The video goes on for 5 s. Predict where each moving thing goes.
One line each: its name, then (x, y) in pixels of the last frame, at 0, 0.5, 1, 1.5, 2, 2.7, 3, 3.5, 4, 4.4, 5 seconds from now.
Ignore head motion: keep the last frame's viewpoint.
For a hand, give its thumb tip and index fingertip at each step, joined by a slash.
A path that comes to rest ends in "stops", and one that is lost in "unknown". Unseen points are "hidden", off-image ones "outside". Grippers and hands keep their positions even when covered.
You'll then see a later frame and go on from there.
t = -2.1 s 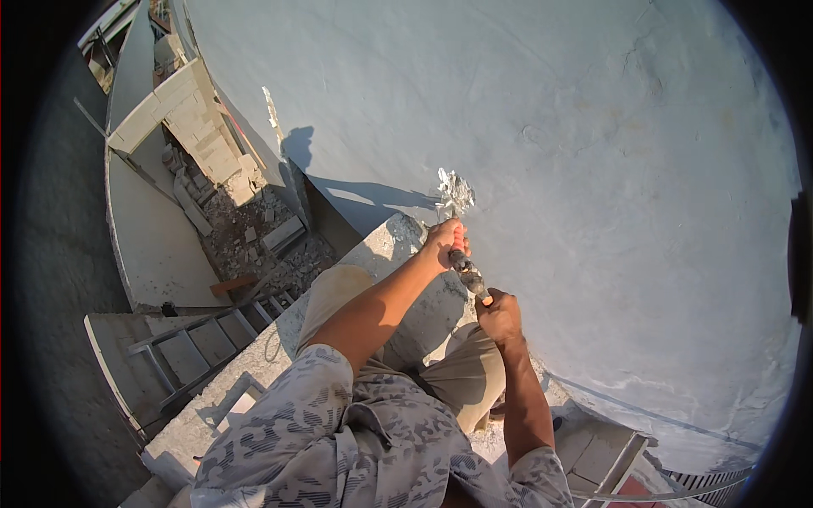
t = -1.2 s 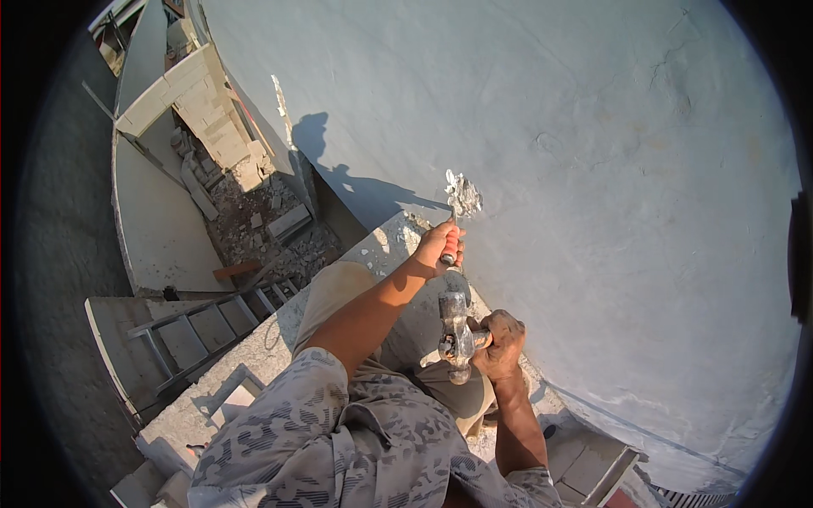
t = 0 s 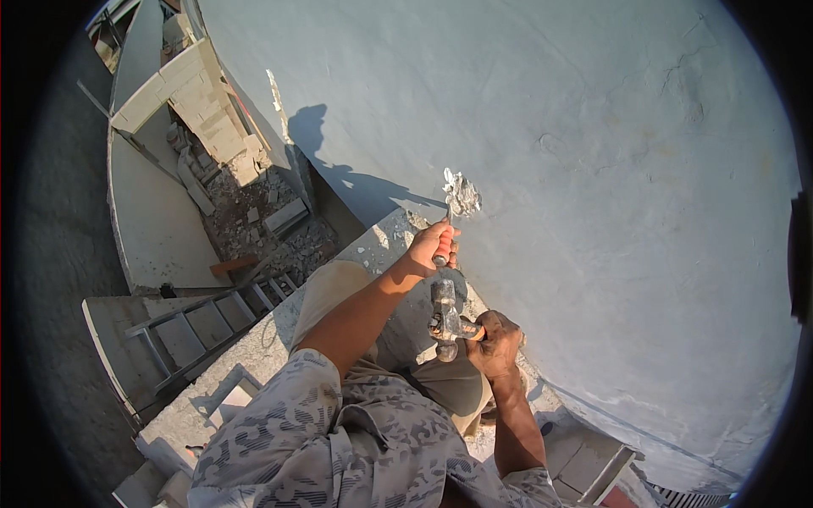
ball-peen hammer: (452, 325) (432, 342) (444, 389) (446, 320) (454, 281) (440, 368) (446, 286) (434, 375) (452, 381) (432, 376) (457, 278)
left hand: (445, 218)/(458, 231) (444, 217)/(457, 231) (444, 211)/(456, 226) (446, 211)/(459, 225) (446, 210)/(457, 224) (440, 207)/(452, 220) (439, 212)/(448, 224) (449, 212)/(457, 227) (447, 207)/(456, 221) stops
right hand: (468, 326)/(483, 331) (458, 324)/(468, 326) (460, 324)/(471, 324) (466, 311)/(474, 310) (461, 306)/(471, 304) (456, 310)/(464, 309) (457, 310)/(467, 306) (459, 336)/(474, 340) (465, 322)/(477, 325) (451, 325)/(464, 326) (463, 309)/(472, 306)

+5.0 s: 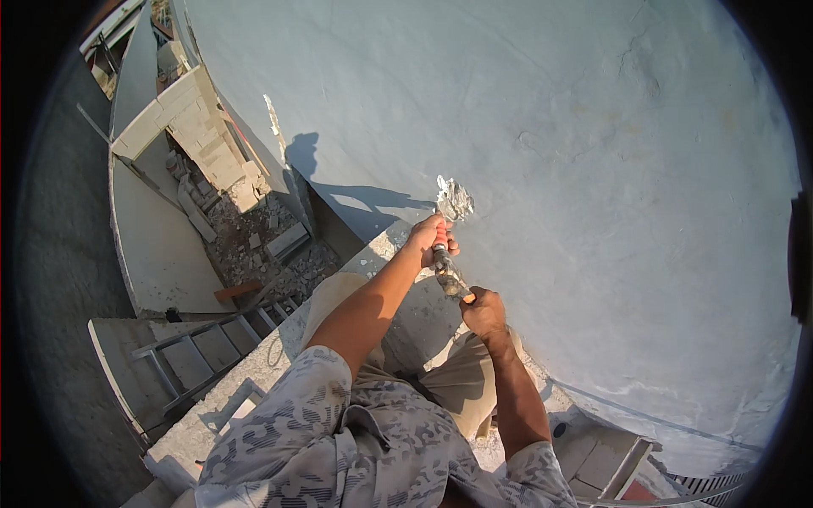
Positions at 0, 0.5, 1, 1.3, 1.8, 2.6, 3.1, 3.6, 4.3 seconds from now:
red-handled chisel: (441, 234) (431, 231) (429, 238) (440, 240) (436, 233) (437, 238) (313, 291) (302, 309) (314, 292)
ball-peen hammer: (452, 281) (436, 277) (437, 280) (438, 309) (436, 296) (449, 282) (434, 306) (426, 308) (427, 304)
left hand: (437, 211)/(448, 224) (431, 208)/(441, 219) (429, 217)/(440, 231) (439, 215)/(449, 229) (438, 216)/(446, 230) (437, 213)/(446, 227) (328, 285)/(323, 286) (310, 303)/(306, 305) (331, 309)/(310, 297)
right hand: (460, 310)/(469, 306) (453, 306)/(460, 304) (446, 309)/(458, 311) (452, 328)/(465, 323) (455, 321)/(465, 320) (457, 305)/(467, 304) (453, 323)/(454, 308) (441, 318)/(442, 316) (445, 313)/(446, 315)

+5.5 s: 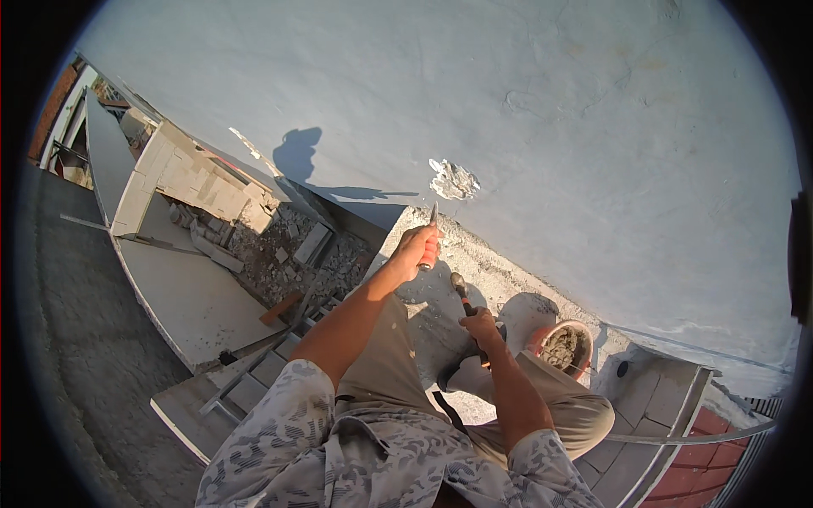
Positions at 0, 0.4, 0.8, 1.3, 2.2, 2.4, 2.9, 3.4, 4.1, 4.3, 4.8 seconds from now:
red-handled chisel: (431, 236) (441, 231) (461, 220) (457, 216) (452, 230) (448, 227) (452, 219) (445, 223) (462, 215) (464, 212) (440, 215)
ball-peen hammer: (464, 295) (491, 298) (490, 263) (484, 244) (512, 336) (506, 340) (489, 346) (480, 333) (489, 346) (488, 278) (485, 284)
left hand: (438, 222)/(443, 238) (437, 207)/(451, 220) (446, 199)/(455, 208) (449, 195)/(453, 202) (441, 207)/(453, 217) (444, 204)/(458, 214) (447, 196)/(460, 209) (440, 198)/(453, 210) (453, 187)/(465, 201) (455, 183)/(465, 198) (437, 192)/(443, 207)
right hand: (470, 315)/(477, 314) (481, 311)/(489, 316) (482, 281)/(489, 279) (474, 275)/(482, 283) (483, 300)/(487, 300) (484, 309)/(495, 315) (474, 301)/(487, 304) (471, 314)/(483, 311) (474, 302)/(488, 309) (480, 296)/(483, 300) (471, 300)/(476, 308)

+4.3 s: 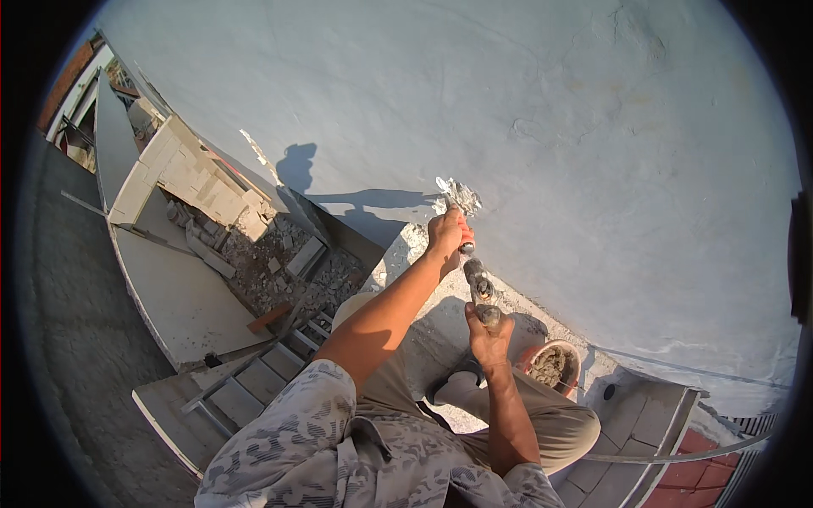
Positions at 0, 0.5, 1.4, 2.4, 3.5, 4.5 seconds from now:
red-handled chisel: (462, 232) (439, 233) (453, 238) (471, 231) (451, 237) (445, 243)
ball-peen hammer: (483, 295) (479, 300) (487, 327) (528, 348) (465, 305) (450, 308)
left hand: (456, 205)/(464, 219) (439, 212)/(443, 226) (449, 214)/(458, 225) (457, 204)/(465, 218) (442, 213)/(456, 223) (439, 222)/(454, 232)
right hand: (474, 311)/(476, 315) (465, 315)/(469, 323) (473, 315)/(479, 322) (498, 302)/(500, 305) (468, 305)/(475, 307) (457, 311)/(470, 317)

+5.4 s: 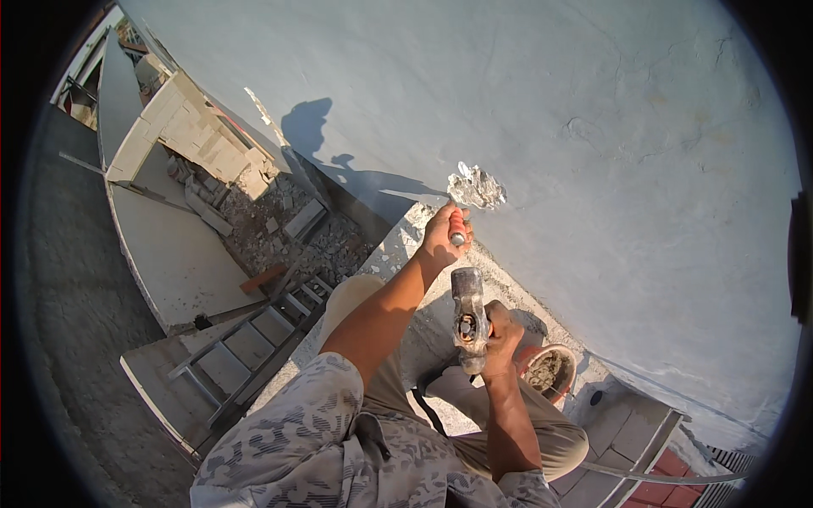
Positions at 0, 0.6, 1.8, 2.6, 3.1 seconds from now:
red-handled chisel: (456, 224) (454, 221) (458, 222) (469, 250) (469, 243)
ball-peen hammer: (470, 324) (475, 323) (500, 313) (484, 332) (447, 359)
left hand: (451, 200)/(468, 211) (453, 199)/(467, 210) (451, 199)/(464, 207) (473, 225)/(480, 242) (473, 217)/(481, 234)
right hand: (474, 309)/(481, 314) (483, 296)/(491, 304) (484, 296)/(489, 304) (488, 341)/(497, 345) (469, 342)/(482, 344)

